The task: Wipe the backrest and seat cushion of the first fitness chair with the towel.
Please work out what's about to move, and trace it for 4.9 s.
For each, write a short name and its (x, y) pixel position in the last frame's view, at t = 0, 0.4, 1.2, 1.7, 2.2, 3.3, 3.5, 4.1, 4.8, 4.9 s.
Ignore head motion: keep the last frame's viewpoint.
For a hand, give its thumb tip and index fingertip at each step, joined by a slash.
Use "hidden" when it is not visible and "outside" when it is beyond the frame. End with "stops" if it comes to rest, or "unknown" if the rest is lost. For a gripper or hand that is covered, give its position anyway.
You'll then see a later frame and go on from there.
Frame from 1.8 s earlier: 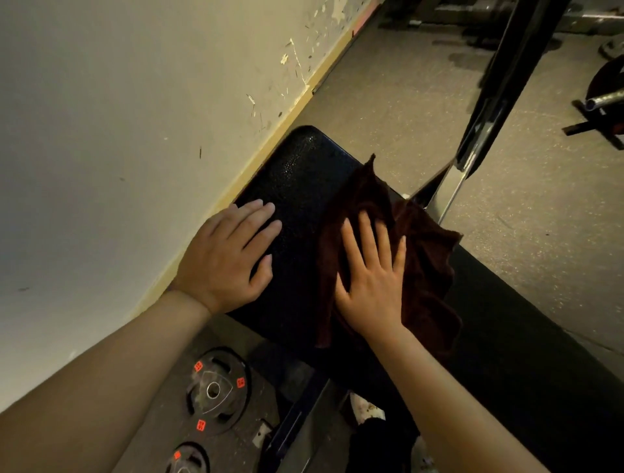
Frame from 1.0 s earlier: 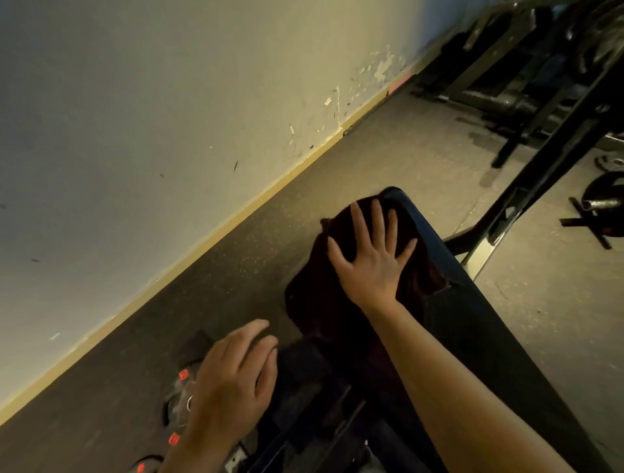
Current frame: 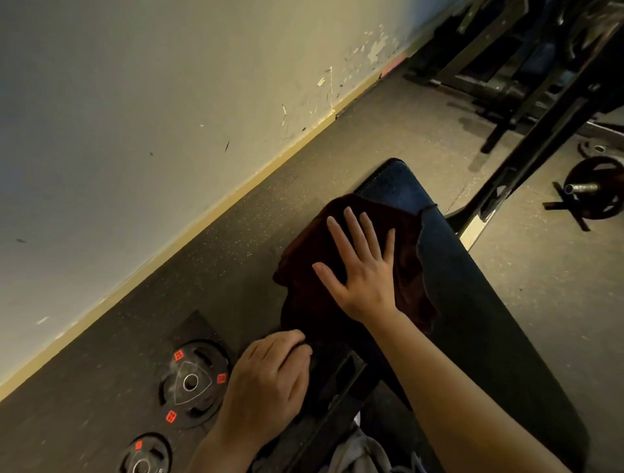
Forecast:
dark brown towel: (353, 268) (448, 307) (378, 283) (450, 321) (481, 361) (535, 460) (538, 469) (564, 472) outside outside
left hand: (305, 355)/(305, 348) (345, 345)/(356, 306) (327, 352)/(329, 326) (385, 410)/(387, 387) (413, 439)/(413, 402) outside/(499, 442) outside/(518, 469) outside outside outside
right hand: (319, 259)/(332, 218) (451, 292)/(476, 277) (331, 296)/(340, 248) (443, 311)/(464, 285) (440, 346)/(454, 316) outside/(510, 440) outside/(516, 451) outside/(576, 468) outside outside

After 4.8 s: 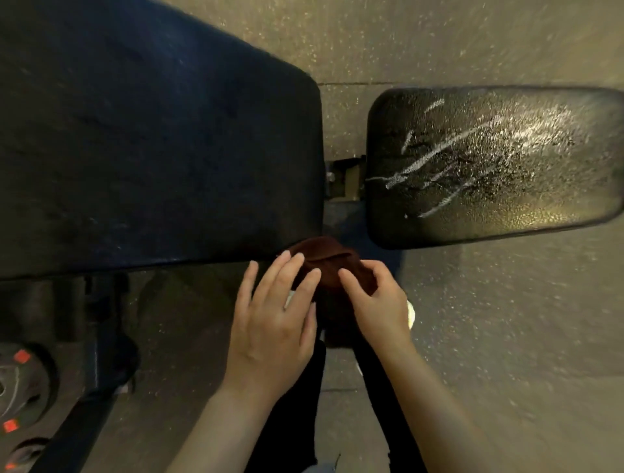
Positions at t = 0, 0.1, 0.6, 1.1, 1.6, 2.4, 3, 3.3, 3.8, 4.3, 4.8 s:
dark brown towel: (330, 268) (346, 277) (378, 297) (365, 287) (369, 276) (380, 215) (387, 154) (391, 199) (394, 149) (387, 213) (388, 195)
left hand: (308, 306)/(313, 270) (327, 309)/(337, 275) (372, 290)/(372, 291) (372, 274)/(370, 271) (377, 272)/(379, 256) (397, 204)/(386, 167) (413, 137)/(401, 98) (421, 210)/(422, 160) (420, 114)/(417, 79) (420, 211)/(426, 158) (422, 168)/(403, 123)
right hand: (342, 269)/(354, 260) (354, 285)/(359, 273) (376, 300)/(372, 283) (365, 289)/(364, 280) (368, 276)/(369, 275) (434, 221)/(441, 206) (434, 216)/(436, 201) (438, 218)/(439, 203) (438, 222)/(442, 202) (438, 222)/(446, 201) (436, 224)/(445, 209)

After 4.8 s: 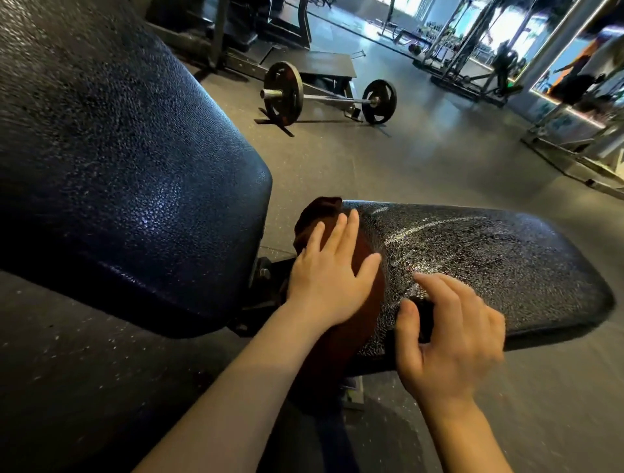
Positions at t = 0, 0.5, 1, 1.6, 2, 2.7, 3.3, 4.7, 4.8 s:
dark brown towel: (336, 293) (339, 310) (342, 298) (368, 311) (407, 327) (447, 327) (527, 313) (513, 298) (511, 298)
left hand: (377, 250)/(353, 209) (414, 310)/(402, 266) (309, 288)/(320, 271) (258, 269)/(259, 255) (310, 290)/(318, 255) (400, 314)/(391, 286) (409, 312)/(398, 277) (434, 286)/(401, 242) (427, 285)/(395, 245)
right hand: (410, 295)/(418, 274) (479, 300)/(480, 279) (314, 371)/(309, 307) (327, 381)/(335, 307) (413, 350)/(414, 295) (446, 339)/(445, 299) (485, 317)/(474, 290) (477, 215)/(466, 191) (469, 213)/(461, 191)

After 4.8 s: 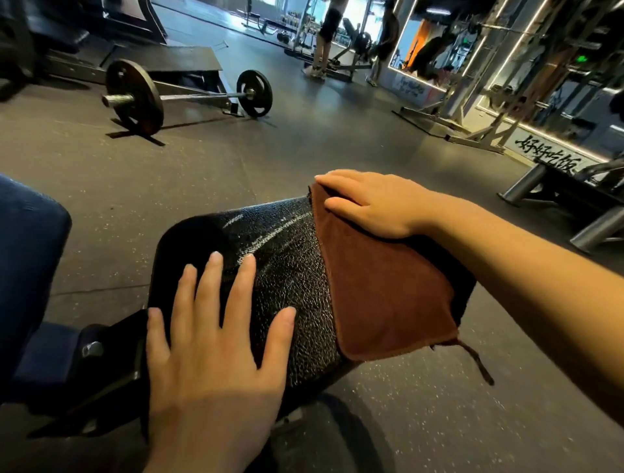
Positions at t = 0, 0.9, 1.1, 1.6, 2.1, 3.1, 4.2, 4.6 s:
dark brown towel: (387, 275) (379, 246) (376, 248) (356, 239) (275, 260) (285, 248) (290, 251) (195, 293)
left hand: (282, 306)/(248, 261) (284, 340)/(177, 260) (280, 350)/(177, 271) (281, 340)/(179, 267) (271, 351)/(176, 271) (266, 334)/(172, 257) outside outside
right hand: (325, 199)/(316, 175) (347, 198)/(351, 196) (344, 203)/(349, 201) (301, 205)/(310, 210) (229, 225)/(238, 223) (284, 231)/(271, 218) (274, 250)/(244, 240) (136, 384)/(141, 315)

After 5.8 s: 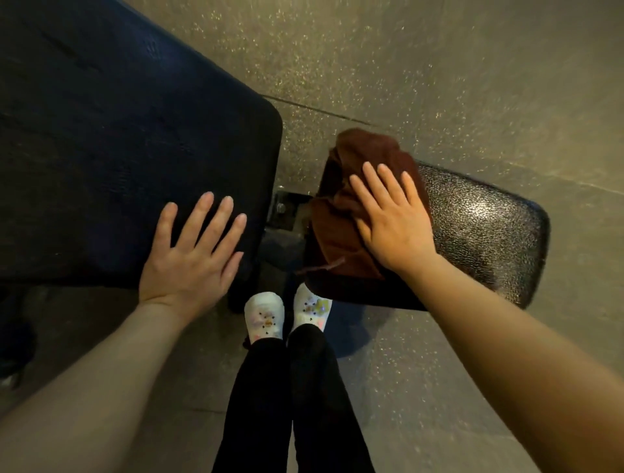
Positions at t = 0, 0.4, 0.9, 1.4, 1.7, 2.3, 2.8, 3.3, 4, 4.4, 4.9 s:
dark brown towel: (363, 203) (475, 242) (344, 223) (472, 246) (414, 243) (364, 216) (484, 226) (358, 260) (75, 186) (229, 240) (101, 237)
left hand: (236, 247)/(234, 205) (234, 248)/(231, 206) (235, 248)/(233, 207) (235, 247)/(234, 206) (238, 247)/(235, 206) (237, 249)/(235, 206) (240, 249)/(238, 206) (219, 273)/(227, 247) outside outside outside
right hand: (358, 217)/(360, 181) (450, 257)/(463, 218) (313, 247)/(314, 210) (466, 256)/(474, 215) (381, 284)/(385, 245) (337, 244)/(338, 205) (478, 243)/(489, 204) (369, 247)/(353, 244) (23, 210)/(70, 158) (213, 257)/(248, 234) (68, 307)/(66, 238)

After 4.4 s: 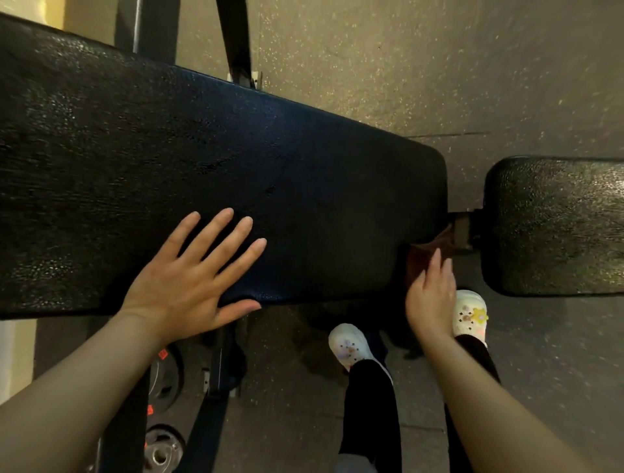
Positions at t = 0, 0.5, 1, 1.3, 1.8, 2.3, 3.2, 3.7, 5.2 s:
dark brown towel: (429, 258) (364, 267) (415, 263) (345, 244) (430, 210) (299, 200) (201, 239) (35, 231) outside
left hand: (251, 292)/(250, 230) (255, 288)/(252, 231) (255, 288)/(255, 229) (255, 288)/(254, 229) (255, 288)/(256, 229) (259, 288)/(251, 238) (26, 346)/(22, 310) outside outside
right hand: (423, 272)/(440, 252) (351, 316)/(351, 270) (400, 310)/(399, 265) (331, 278)/(317, 251) (416, 222)/(426, 197) (281, 240)/(270, 201) (193, 302)/(190, 253) (24, 310)/(1, 255) outside

